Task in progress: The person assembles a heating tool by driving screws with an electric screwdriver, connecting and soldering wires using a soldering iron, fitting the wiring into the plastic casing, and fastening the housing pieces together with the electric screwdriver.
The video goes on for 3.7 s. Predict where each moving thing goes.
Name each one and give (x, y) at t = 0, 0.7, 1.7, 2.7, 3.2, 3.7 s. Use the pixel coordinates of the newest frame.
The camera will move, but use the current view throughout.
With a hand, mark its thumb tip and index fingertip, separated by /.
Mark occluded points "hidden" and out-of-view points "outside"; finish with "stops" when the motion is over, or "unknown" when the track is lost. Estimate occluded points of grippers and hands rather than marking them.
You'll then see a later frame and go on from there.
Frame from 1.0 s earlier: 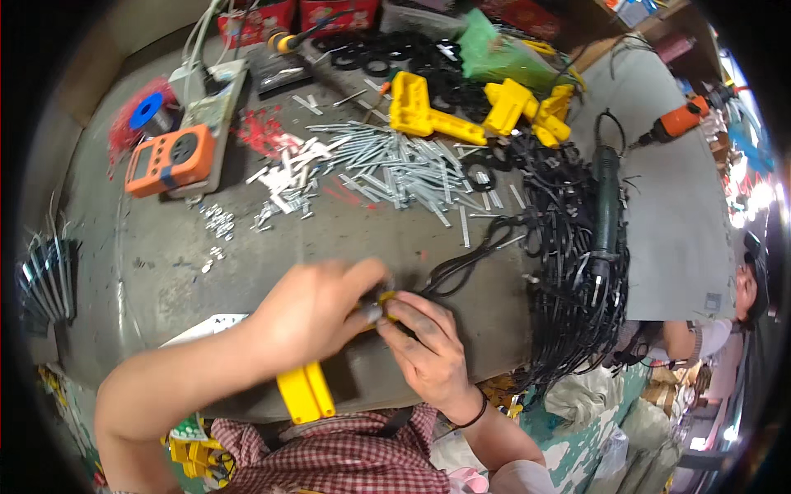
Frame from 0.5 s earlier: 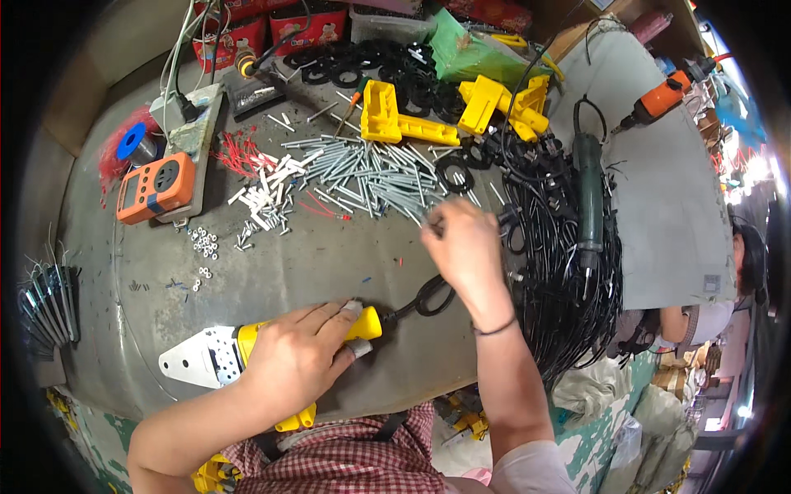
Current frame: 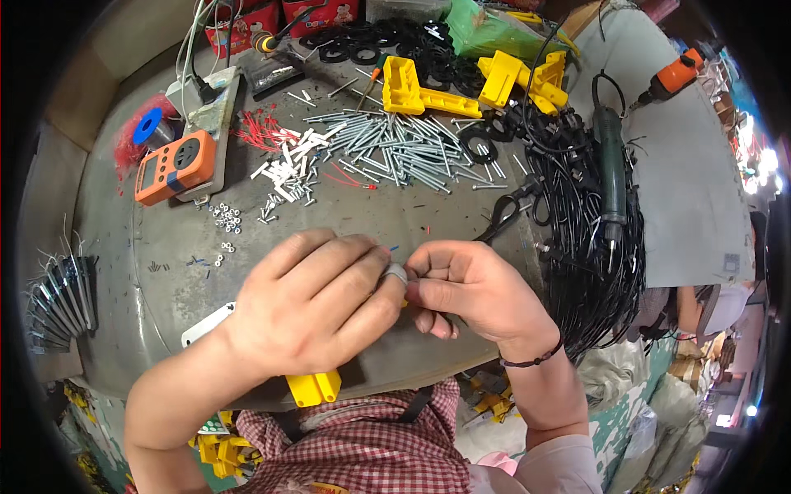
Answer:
yellow heating tool with metal plate and black cord: (303, 336) (308, 328) (315, 321) (302, 327) (301, 324) (334, 283)
dark green electric screwdriver: (611, 173) (611, 173) (608, 233) (451, 310) (424, 339) (368, 481)
left hand: (373, 301)/(383, 279) (295, 297)/(315, 263) (334, 323)/(327, 293) (371, 333)/(368, 320) (374, 329)/(376, 304) (400, 274)/(406, 241)
right hand: (411, 287)/(403, 291) (352, 355)/(343, 334) (606, 256)/(593, 191) (484, 300)/(402, 284) (435, 426)/(427, 276) outside/(433, 333)

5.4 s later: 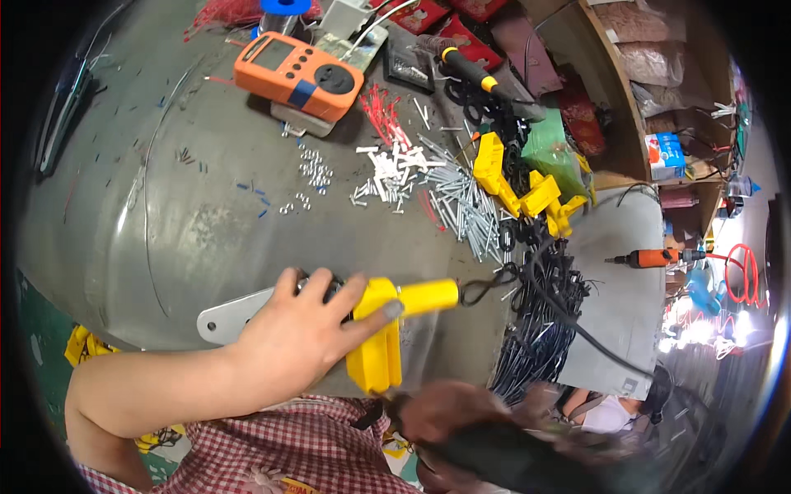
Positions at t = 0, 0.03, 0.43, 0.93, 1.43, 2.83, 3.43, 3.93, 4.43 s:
yellow heating tool with metal plate and black cord: (368, 315) (371, 323) (372, 354) (371, 348) (364, 348) (350, 364) (351, 366) (350, 350) (342, 353)
dark green electric screwdriver: (525, 459) (553, 458) (533, 381) (541, 373) (503, 350) (468, 340) (474, 340) (436, 382) (438, 381)
left hand: (336, 345)/(390, 308) (336, 345)/(392, 311) (344, 382)/(375, 366) (339, 385)/(382, 356) (310, 378)/(345, 309) (293, 357)/(320, 315) (295, 354)/(314, 328) (289, 390)/(315, 324) (294, 384)/(300, 311)
right hand: (522, 492)/(498, 425) (555, 493)/(533, 424) (503, 410)/(502, 319) (586, 375)/(586, 293) (554, 344)/(543, 321) (514, 327)/(498, 307) (522, 329)/(510, 309) (459, 405)/(415, 350) (449, 408)/(410, 349)

